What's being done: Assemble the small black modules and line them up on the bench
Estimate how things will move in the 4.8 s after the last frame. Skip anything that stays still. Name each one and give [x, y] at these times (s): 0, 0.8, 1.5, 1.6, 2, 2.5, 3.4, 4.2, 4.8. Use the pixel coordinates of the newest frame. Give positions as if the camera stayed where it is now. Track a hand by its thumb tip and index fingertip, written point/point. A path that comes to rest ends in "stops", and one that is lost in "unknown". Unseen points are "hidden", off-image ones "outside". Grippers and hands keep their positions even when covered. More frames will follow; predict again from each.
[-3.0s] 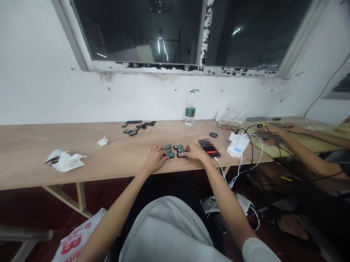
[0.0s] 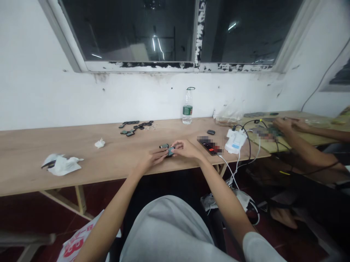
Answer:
small black module: [171, 151] [179, 153] hidden hidden hidden hidden hidden hidden [180, 154]
left hand: [164, 157]/[169, 153] [153, 154]/[155, 152] [154, 155]/[155, 152] [154, 155]/[154, 153] [154, 155]/[154, 154] [161, 158]/[161, 158] [161, 157]/[164, 154] [151, 155]/[150, 152] [152, 157]/[153, 151]
right hand: [170, 152]/[171, 149] [182, 153]/[182, 151] [173, 155]/[170, 154] [170, 157]/[168, 155] [169, 157]/[169, 157] [167, 157]/[163, 153] [165, 152]/[165, 151] [168, 154]/[169, 155] [180, 146]/[178, 147]

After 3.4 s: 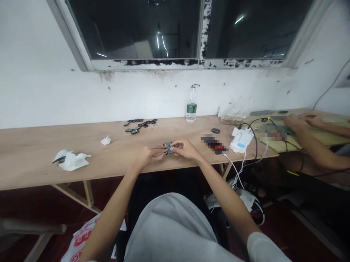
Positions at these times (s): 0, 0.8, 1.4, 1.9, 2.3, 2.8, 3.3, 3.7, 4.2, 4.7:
small black module: hidden hidden [181, 147] [187, 146] [186, 144] [172, 148] [171, 149] [172, 148] [181, 145] [184, 147]
small metal cap: hidden hidden hidden hidden hidden hidden hidden hidden [152, 146] [150, 152]
left hand: [164, 154]/[168, 152] [155, 152]/[154, 149] [156, 154]/[157, 149] [157, 154]/[158, 149] [159, 152]/[159, 148] [168, 151]/[172, 146] [167, 153]/[171, 148] [168, 154]/[171, 150] [154, 145]/[155, 144] [151, 154]/[153, 151]
right hand: [169, 149]/[169, 148] [171, 152]/[173, 153] [184, 144]/[182, 145] [189, 145]/[191, 147] [187, 140]/[189, 140] [173, 145]/[174, 145] [172, 146]/[173, 146] [171, 145]/[174, 145] [181, 142]/[182, 142] [185, 144]/[186, 145]

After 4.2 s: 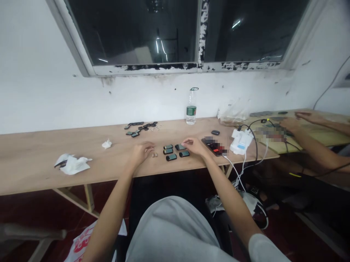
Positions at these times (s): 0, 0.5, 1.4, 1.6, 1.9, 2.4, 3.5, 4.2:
small black module: [168, 151] [168, 151] [168, 151] [168, 152] [168, 151] [176, 147] [170, 150] [174, 148]
small metal cap: [153, 148] [150, 155] hidden hidden hidden hidden hidden [156, 155]
left hand: [154, 148]/[155, 147] [152, 157]/[153, 153] [153, 157]/[154, 154] [154, 157]/[155, 154] [154, 156]/[155, 154] [153, 155]/[154, 155] [164, 154]/[167, 151] [154, 150]/[154, 150]
right hand: [181, 144]/[182, 145] [185, 147]/[186, 147] [170, 150]/[170, 153] [169, 150]/[172, 153] [170, 151]/[169, 149] [178, 144]/[177, 143] [170, 149]/[169, 146] [176, 145]/[177, 144]

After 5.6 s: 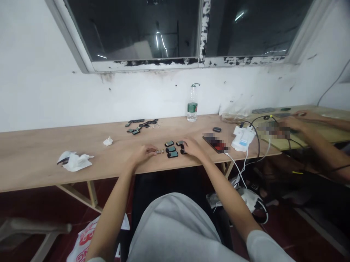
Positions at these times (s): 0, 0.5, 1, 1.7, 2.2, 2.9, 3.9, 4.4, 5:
small black module: [180, 143] [180, 143] [191, 142] [188, 139] [172, 146] [172, 146] [189, 141] [186, 139] [182, 142]
left hand: [157, 153]/[158, 151] [157, 152]/[157, 151] [156, 152]/[156, 151] [156, 150]/[156, 147] [168, 150]/[170, 146] [168, 152]/[170, 150] [150, 152]/[150, 152] [150, 155]/[150, 152] [152, 155]/[151, 152]
right hand: [184, 143]/[177, 142] [186, 143]/[182, 141] [195, 143]/[192, 142] [191, 139]/[189, 136] [175, 146]/[173, 143] [173, 147]/[172, 144] [193, 140]/[193, 141] [189, 142]/[184, 141] [184, 149]/[181, 148]

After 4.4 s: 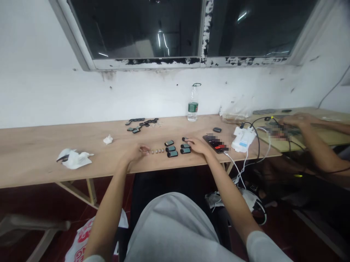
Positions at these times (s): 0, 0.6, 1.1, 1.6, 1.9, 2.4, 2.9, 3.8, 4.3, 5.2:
small black module: [169, 143] [169, 143] [169, 143] [169, 142] [171, 142] [172, 149] [172, 149] [171, 147] [173, 140] [170, 143]
small metal cap: hidden hidden hidden hidden hidden hidden hidden hidden [147, 141] [150, 150]
left hand: [150, 154]/[150, 151] [152, 154]/[150, 151] [152, 154]/[151, 151] [149, 152]/[148, 149] [154, 153]/[153, 151] [164, 149]/[163, 149] [165, 152]/[169, 148] [166, 152]/[169, 148] [148, 141]/[149, 143] [153, 153]/[154, 147]
right hand: [188, 142]/[184, 141] [183, 149]/[180, 147] [180, 146]/[177, 143] [171, 145]/[170, 145] [171, 141]/[172, 139] [172, 147]/[173, 145] [171, 148]/[170, 145] [171, 145]/[171, 144] [174, 138]/[174, 138] [187, 137]/[185, 138]

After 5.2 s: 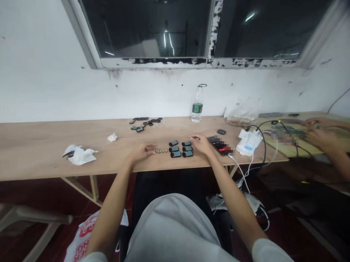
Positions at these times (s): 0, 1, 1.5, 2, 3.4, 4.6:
small black module: [188, 154] [188, 154] [188, 154] [188, 154] [185, 148] [181, 147]
small metal cap: [166, 150] [166, 150] [166, 150] [166, 150] [174, 149] [176, 148]
left hand: [157, 153]/[157, 146] [152, 143]/[153, 146] [152, 147]/[153, 146] [151, 147]/[152, 145] [175, 153]/[178, 147] [180, 152]/[176, 147]
right hand: [191, 138]/[189, 138] [197, 144]/[194, 144] [195, 144]/[193, 145] [195, 144]/[193, 145] [184, 151]/[191, 149] [181, 150]/[185, 150]

